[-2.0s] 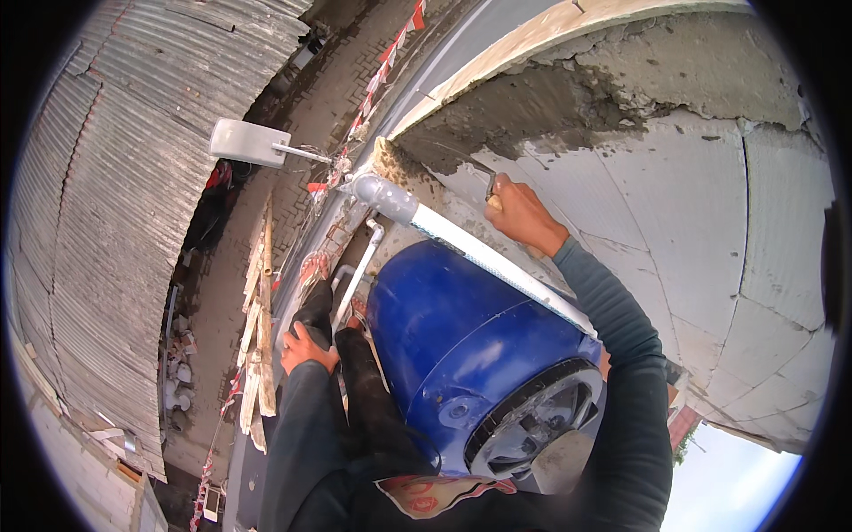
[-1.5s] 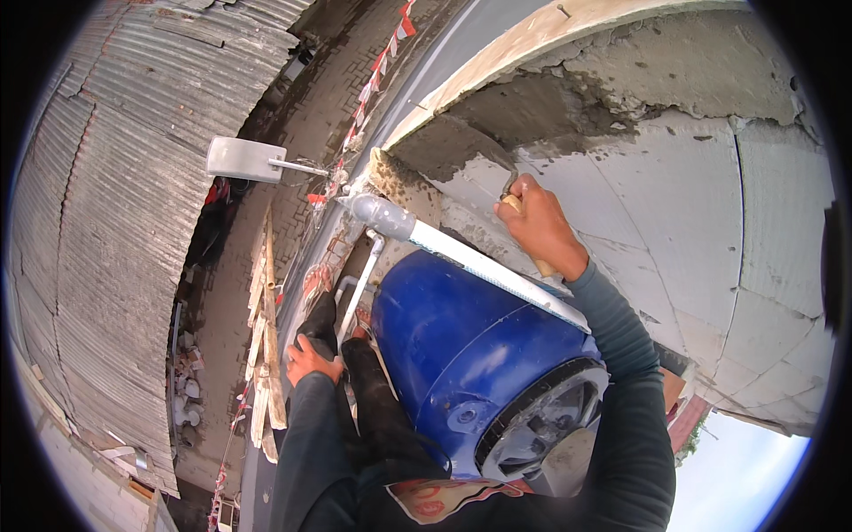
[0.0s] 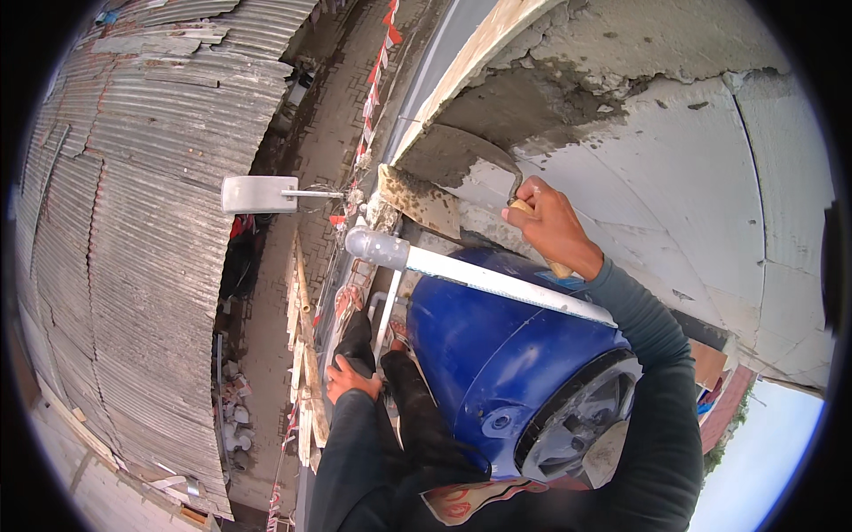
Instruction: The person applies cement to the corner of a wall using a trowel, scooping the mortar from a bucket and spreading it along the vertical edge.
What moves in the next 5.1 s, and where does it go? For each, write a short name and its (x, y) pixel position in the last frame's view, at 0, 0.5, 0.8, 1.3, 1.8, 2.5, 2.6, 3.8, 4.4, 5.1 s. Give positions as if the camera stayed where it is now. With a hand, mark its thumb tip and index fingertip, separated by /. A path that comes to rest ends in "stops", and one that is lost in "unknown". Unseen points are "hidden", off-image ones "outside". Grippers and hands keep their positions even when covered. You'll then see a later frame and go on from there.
steel trowel with wooden handle: (495, 156) (543, 167) (435, 189) (461, 165) (457, 198) (478, 181) (488, 179) (531, 182) (590, 126) (454, 171)
right hand: (506, 211)/(522, 204) (569, 245)/(575, 234) (461, 206)/(463, 211) (511, 195)/(503, 204) (491, 211)/(492, 214) (518, 203)/(516, 210) (531, 206)/(527, 211) (563, 241)/(566, 219) (593, 207)/(603, 193) (484, 205)/(489, 188)

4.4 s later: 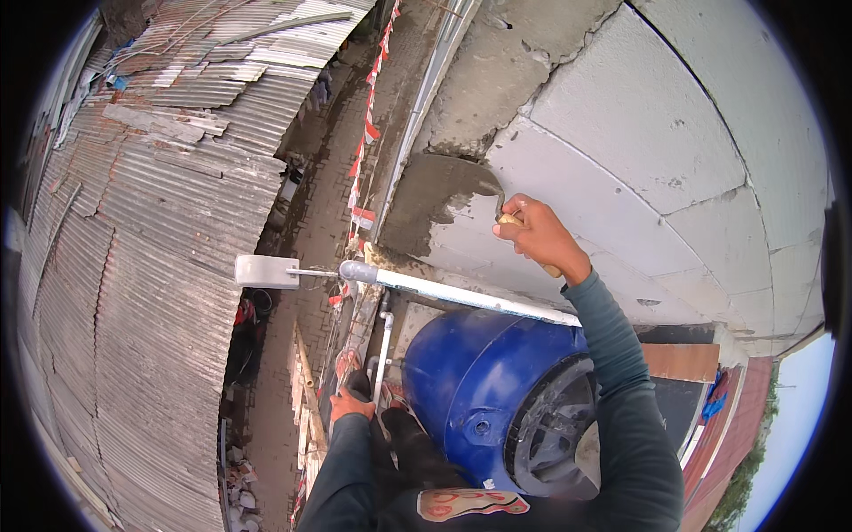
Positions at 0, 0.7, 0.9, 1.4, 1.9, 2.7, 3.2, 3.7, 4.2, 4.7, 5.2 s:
steel trowel with wooden handle: (485, 177) (417, 236) (433, 226) (492, 183) (522, 223) (421, 248) (426, 246) (443, 234) (416, 243) (428, 232) (439, 311)
left hand: (369, 405)/(342, 391) (366, 411)/(338, 396) (364, 409)/(337, 395) (366, 402)/(339, 389) (357, 411)/(325, 397) (367, 415)/(333, 399) stops
right hand: (497, 228)/(507, 219) (443, 258)/(446, 245) (455, 258)/(460, 248) (507, 235)/(517, 228) (550, 275)/(557, 265) (448, 255)/(451, 266) (457, 255)/(458, 263) (478, 253)/(480, 254) (441, 253)/(445, 263) (460, 248)/(461, 251) (484, 273)/(479, 294)

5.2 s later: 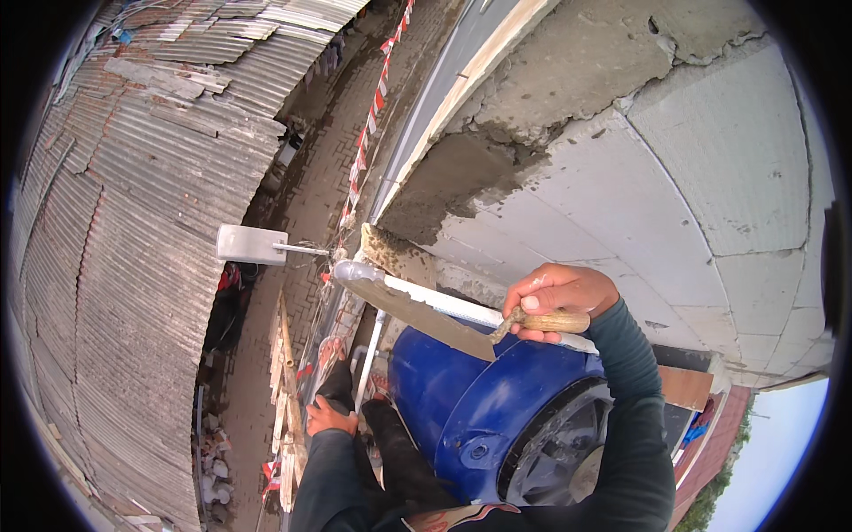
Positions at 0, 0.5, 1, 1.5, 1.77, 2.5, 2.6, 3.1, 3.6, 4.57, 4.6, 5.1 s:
steel trowel with wooden handle: (459, 335) (491, 211) (517, 189) (700, 271) (704, 459) (646, 518) (643, 520) (673, 523) (677, 358) (608, 412) stops
mortar bucket with wire handle: (587, 475) (587, 475) (587, 475) (587, 475) (587, 475) (590, 470) (596, 472) (627, 456) (389, 479) (209, 435) (211, 436) (241, 417)
left hand: (351, 416)/(318, 398) (354, 409)/(323, 394) (354, 407)/(325, 393) (353, 379)/(317, 352) (373, 357)/(355, 331) (647, 486)/(634, 491) (672, 497)/(654, 507) unknown
right hand: (522, 296)/(509, 319) (520, 270)/(531, 263) (525, 243)/(544, 239) (698, 355)/(692, 345) (705, 499)/(707, 492) outside outside outside (638, 388)/(639, 387) (562, 421)/(581, 424) stops

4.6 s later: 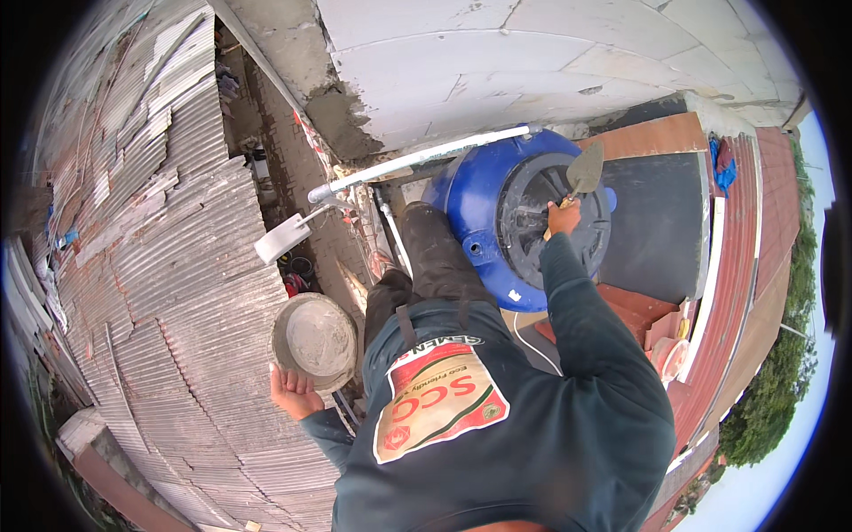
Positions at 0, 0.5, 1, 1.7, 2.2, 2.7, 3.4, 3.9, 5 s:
steel trowel with wooden handle: (583, 176) (583, 177) (587, 178) (574, 184) (545, 173) (522, 159) (411, 246) (387, 230) (359, 201)
mortar bucket with wire handle: (315, 342) (320, 311) (322, 295) (339, 274) (367, 274) (388, 265) (390, 252) (370, 251) (361, 245)
left hand: (267, 365)/(282, 383) (278, 330)/(291, 352) (288, 304)/(295, 328) (314, 280)/(319, 303) (337, 281)/(348, 306) (368, 272)/(375, 295) (388, 243)/(402, 266) (341, 264)/(372, 278) (321, 268)/(362, 265)
right hand: (549, 202)/(567, 198) (550, 201)/(567, 197) (552, 203)/(569, 199) (549, 216)/(563, 206) (541, 209)/(551, 206) (539, 195)/(541, 191) (426, 237)/(434, 232) (416, 217)/(433, 216) (380, 199)/(385, 188)

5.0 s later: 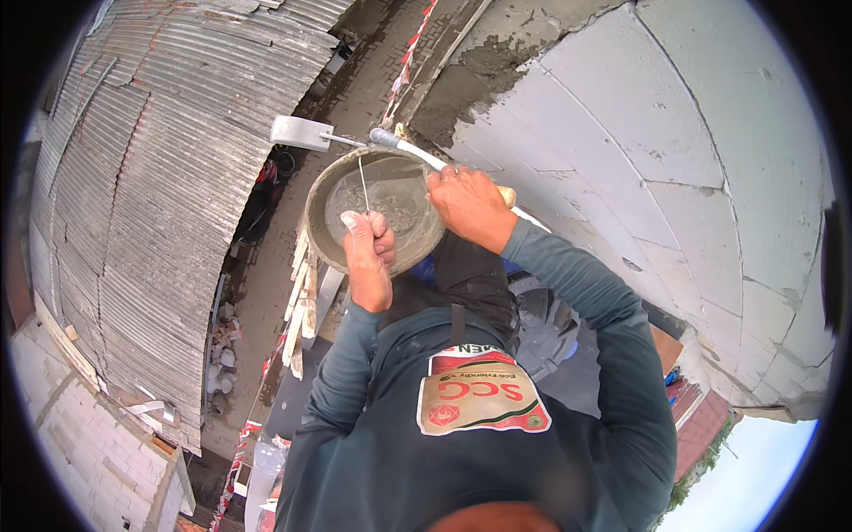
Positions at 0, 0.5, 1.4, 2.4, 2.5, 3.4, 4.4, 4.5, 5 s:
steel trowel with wooden handle: (415, 180) (405, 214) (526, 94) (442, 160) (441, 138) (521, 81) (402, 232) (396, 229) (392, 213)
mortar bucket with wire handle: (375, 211) (380, 214) (356, 245) (348, 253) (347, 255) (360, 243) (357, 228) (352, 227) (342, 225)
left hand: (341, 208)/(375, 238) (333, 207)/(374, 237) (310, 251)/(341, 269) (310, 261)/(328, 289) (310, 263)/(328, 291) (331, 244)/(346, 274) (366, 216)/(385, 247) (346, 222)/(370, 257) (274, 235)/(321, 253)
right hand: (433, 196)/(445, 191) (433, 220)/(447, 229) (576, 113)/(570, 137) (487, 160)/(488, 185) (485, 136)/(485, 157) (526, 125)/(536, 120) (421, 234)/(435, 245) (420, 228)/(433, 239) (440, 215)/(455, 232)

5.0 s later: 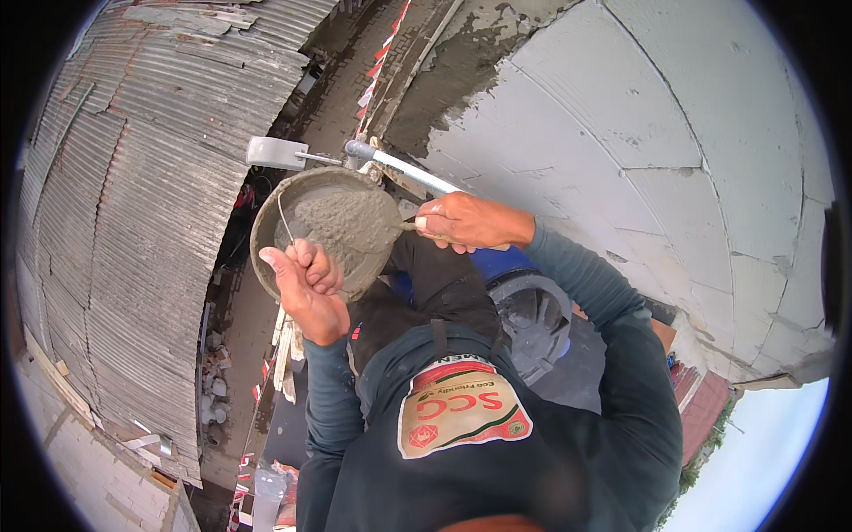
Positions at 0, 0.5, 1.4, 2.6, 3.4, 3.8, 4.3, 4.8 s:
steel trowel with wooden handle: (373, 222) (612, 32) (540, 93) (373, 233) (400, 185) (529, 76) (468, 120) (497, 102)
mortar bucket with wire handle: (324, 235) (308, 248) (320, 264) (326, 246) (304, 250) (299, 280) (303, 294) (306, 290)
left hand: (255, 250)/(304, 266) (256, 263)/(297, 278) (278, 265)/(308, 290) (311, 238)/(340, 274) (243, 275)/(282, 290) (243, 304)/(277, 319) (244, 321)/(277, 337) (249, 311)/(280, 330)
right hand: (422, 220)/(438, 236) (673, 65)/(653, 92) (585, 143)/(577, 149) (407, 235)/(418, 239) (453, 189)/(455, 205) (575, 96)/(561, 119) (499, 135)/(500, 153) (549, 139)/(537, 154)

